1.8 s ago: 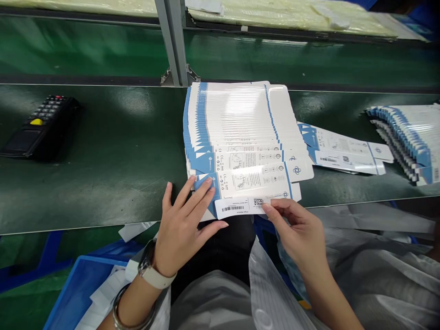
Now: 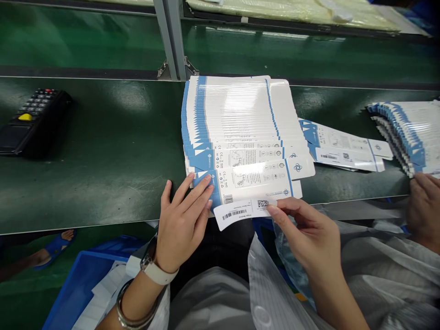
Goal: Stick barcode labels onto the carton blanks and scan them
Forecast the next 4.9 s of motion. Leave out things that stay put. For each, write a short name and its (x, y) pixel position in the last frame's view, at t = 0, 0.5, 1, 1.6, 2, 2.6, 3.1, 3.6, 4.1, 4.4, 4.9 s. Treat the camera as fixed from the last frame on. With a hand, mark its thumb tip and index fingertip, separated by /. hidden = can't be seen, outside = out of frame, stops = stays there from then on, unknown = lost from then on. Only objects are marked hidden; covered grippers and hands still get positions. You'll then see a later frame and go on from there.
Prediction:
white barcode label: (243, 211) (240, 203) (242, 203) (241, 203) (242, 203) (246, 204) (241, 203) stops
right hand: (269, 208)/(271, 209) (266, 205)/(267, 205) (265, 205)/(267, 204) (266, 206)/(266, 205) (266, 205)/(267, 205) (270, 208)/(271, 207) (265, 205)/(266, 206) (265, 203)/(266, 204) (265, 203)/(266, 205) (265, 202)/(265, 204) (263, 199)/(262, 202)

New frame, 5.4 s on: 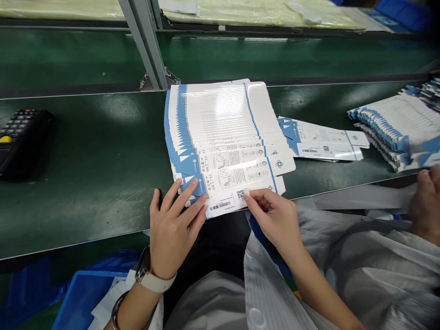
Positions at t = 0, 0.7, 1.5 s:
white barcode label: (228, 201) (228, 200) (240, 196)
left hand: (201, 210)/(209, 197) (205, 210)/(209, 202) (240, 213)/(239, 189)
right hand: (249, 197)/(247, 202) (246, 196)/(246, 201) (264, 189)/(260, 184)

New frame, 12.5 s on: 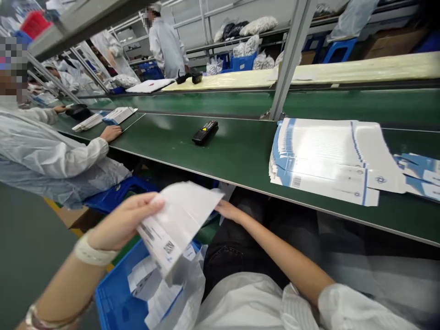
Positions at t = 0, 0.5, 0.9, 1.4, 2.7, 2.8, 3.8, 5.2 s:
long strip of barcode labels: (175, 225) (228, 221) (236, 223) (242, 220) (253, 223) (257, 227) (272, 235) (272, 235)
white barcode label: hidden (244, 207) (262, 197) (275, 198) (298, 170) (306, 170) (308, 175) (307, 181)
left hand: (166, 203)/(167, 209) (244, 182)/(237, 191) (249, 192)/(249, 171) (268, 193)/(267, 175) (278, 164)/(274, 149) (291, 167)/(283, 154) (290, 173)/(286, 160) (282, 185)/(287, 168)
right hand: (209, 211)/(207, 208) (262, 217)/(273, 197) (270, 203)/(268, 189) (276, 204)/(274, 193) (319, 213)/(296, 203) (320, 219)/(300, 211) (374, 265)/(390, 274) (326, 185)/(327, 183)

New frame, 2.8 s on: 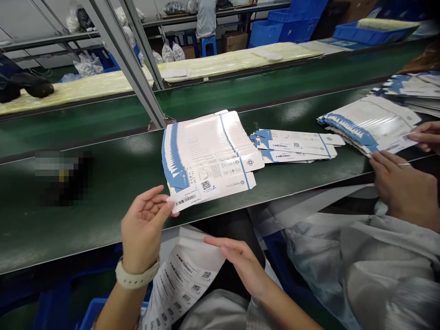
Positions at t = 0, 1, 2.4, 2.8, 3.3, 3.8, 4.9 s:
long strip of barcode labels: (184, 275) (209, 257) stops
white barcode label: (192, 193) (201, 194) (214, 197) (213, 197) (212, 196) (212, 196) (213, 193)
left hand: (173, 202)/(162, 188) (183, 201)/(174, 187) (187, 212)/(183, 191) (187, 211)/(184, 192) (186, 211)/(188, 195) (186, 210)/(191, 199) (223, 215)/(205, 187)
right hand: (220, 244)/(206, 239) (278, 220)/(286, 218) (218, 193)/(220, 190) (219, 192)/(220, 190) (219, 193)/(220, 190) (219, 192)/(219, 190) (219, 189)/(219, 190)

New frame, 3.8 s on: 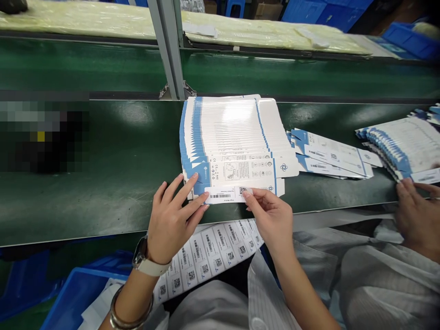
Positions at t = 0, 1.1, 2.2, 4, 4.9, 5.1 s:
blue and white carton blank: (235, 179) (235, 179) (236, 176) (339, 151) stops
white barcode label: (228, 193) (231, 190) (224, 187) (333, 156) stops
left hand: (202, 208)/(208, 196) (243, 221)/(231, 186) (289, 234)/(292, 199) (242, 229)/(244, 215) (231, 223)/(232, 221) (230, 222)/(231, 222)
right hand: (246, 195)/(244, 192) (247, 192)/(243, 191) (285, 187)/(282, 175) (249, 223)/(256, 217) (231, 226)/(235, 215) (234, 224)/(234, 220)

